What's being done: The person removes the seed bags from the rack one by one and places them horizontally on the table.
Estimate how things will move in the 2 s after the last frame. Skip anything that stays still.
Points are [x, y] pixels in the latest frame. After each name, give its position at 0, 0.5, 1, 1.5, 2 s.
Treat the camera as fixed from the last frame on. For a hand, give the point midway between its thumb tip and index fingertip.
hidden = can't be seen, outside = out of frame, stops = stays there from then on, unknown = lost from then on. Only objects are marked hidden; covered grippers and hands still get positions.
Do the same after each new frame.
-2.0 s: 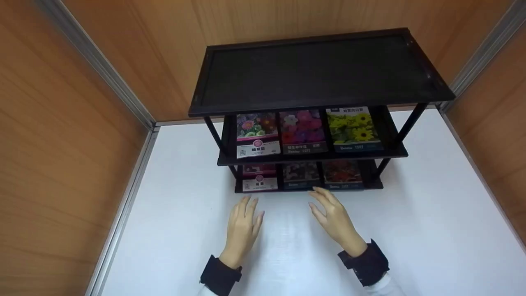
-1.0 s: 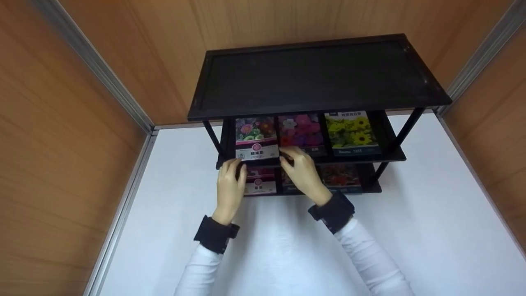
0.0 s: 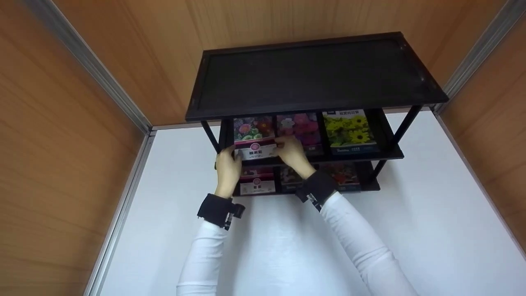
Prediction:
aster seed packet with white and pink label: [254, 134] [254, 133] [255, 132] [257, 138] [257, 149]
left hand: [233, 149] [230, 148] [233, 150] [233, 157] [233, 172]
right hand: [271, 146] [275, 141] [276, 139] [279, 149] [279, 164]

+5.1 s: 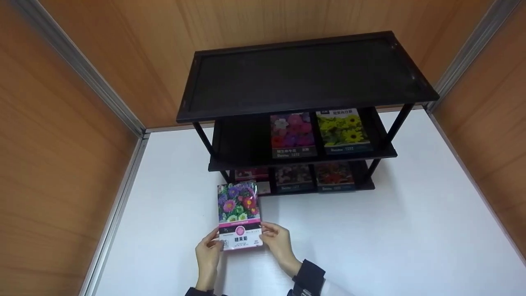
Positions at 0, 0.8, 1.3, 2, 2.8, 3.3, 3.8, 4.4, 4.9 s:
aster seed packet with white and pink label: [239, 215] [234, 226] [234, 228] [234, 228] [234, 228] [232, 229] [223, 230] [208, 232] [197, 232]
left hand: [215, 236] [210, 244] [211, 247] [211, 247] [234, 237] [240, 240] [231, 243] [215, 243] [203, 243]
right hand: [257, 230] [251, 240] [249, 244] [249, 245] [256, 238] [269, 235] [275, 235] [278, 234] [282, 233]

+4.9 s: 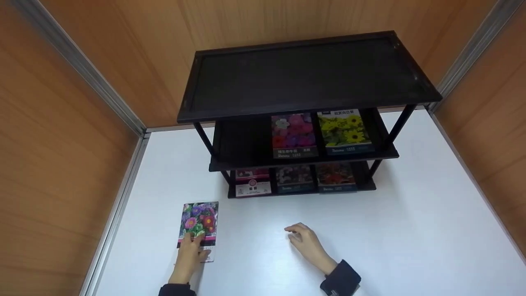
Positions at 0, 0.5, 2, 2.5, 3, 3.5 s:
left hand: [204, 243] [198, 243] [216, 220] [237, 201] [256, 182] [268, 157]
right hand: [283, 233] [286, 232] [295, 216] [301, 200] [310, 175] [309, 151]

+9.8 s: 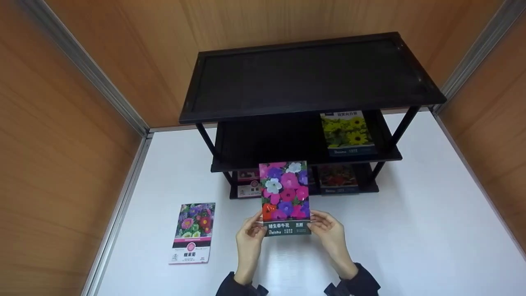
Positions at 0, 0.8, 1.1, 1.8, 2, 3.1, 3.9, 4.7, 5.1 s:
petunia seed packet with dark green label: [285, 198] [276, 212] [273, 214] [264, 219] [260, 220] [240, 227] [233, 230] stops
left hand: [259, 220] [253, 233] [250, 235] [240, 240] [237, 241] [216, 247] [208, 249] [207, 245] [210, 244]
right hand: [307, 219] [296, 231] [294, 232] [282, 235] [279, 236] [257, 244] [247, 247] stops

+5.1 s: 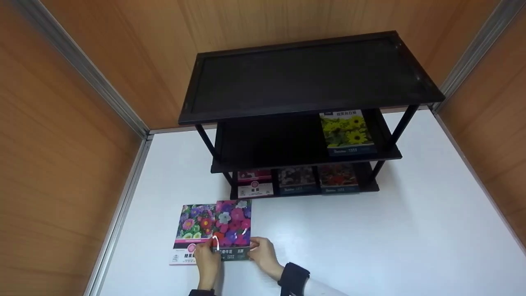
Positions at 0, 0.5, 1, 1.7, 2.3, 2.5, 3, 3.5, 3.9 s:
left hand: [211, 245] [214, 245] [215, 242] [229, 226] [247, 208] [257, 202] [276, 184] [294, 167] [306, 155]
right hand: [245, 248] [245, 249] [248, 246] [263, 230] [284, 208] [291, 202] [316, 182] [338, 164] [359, 147]

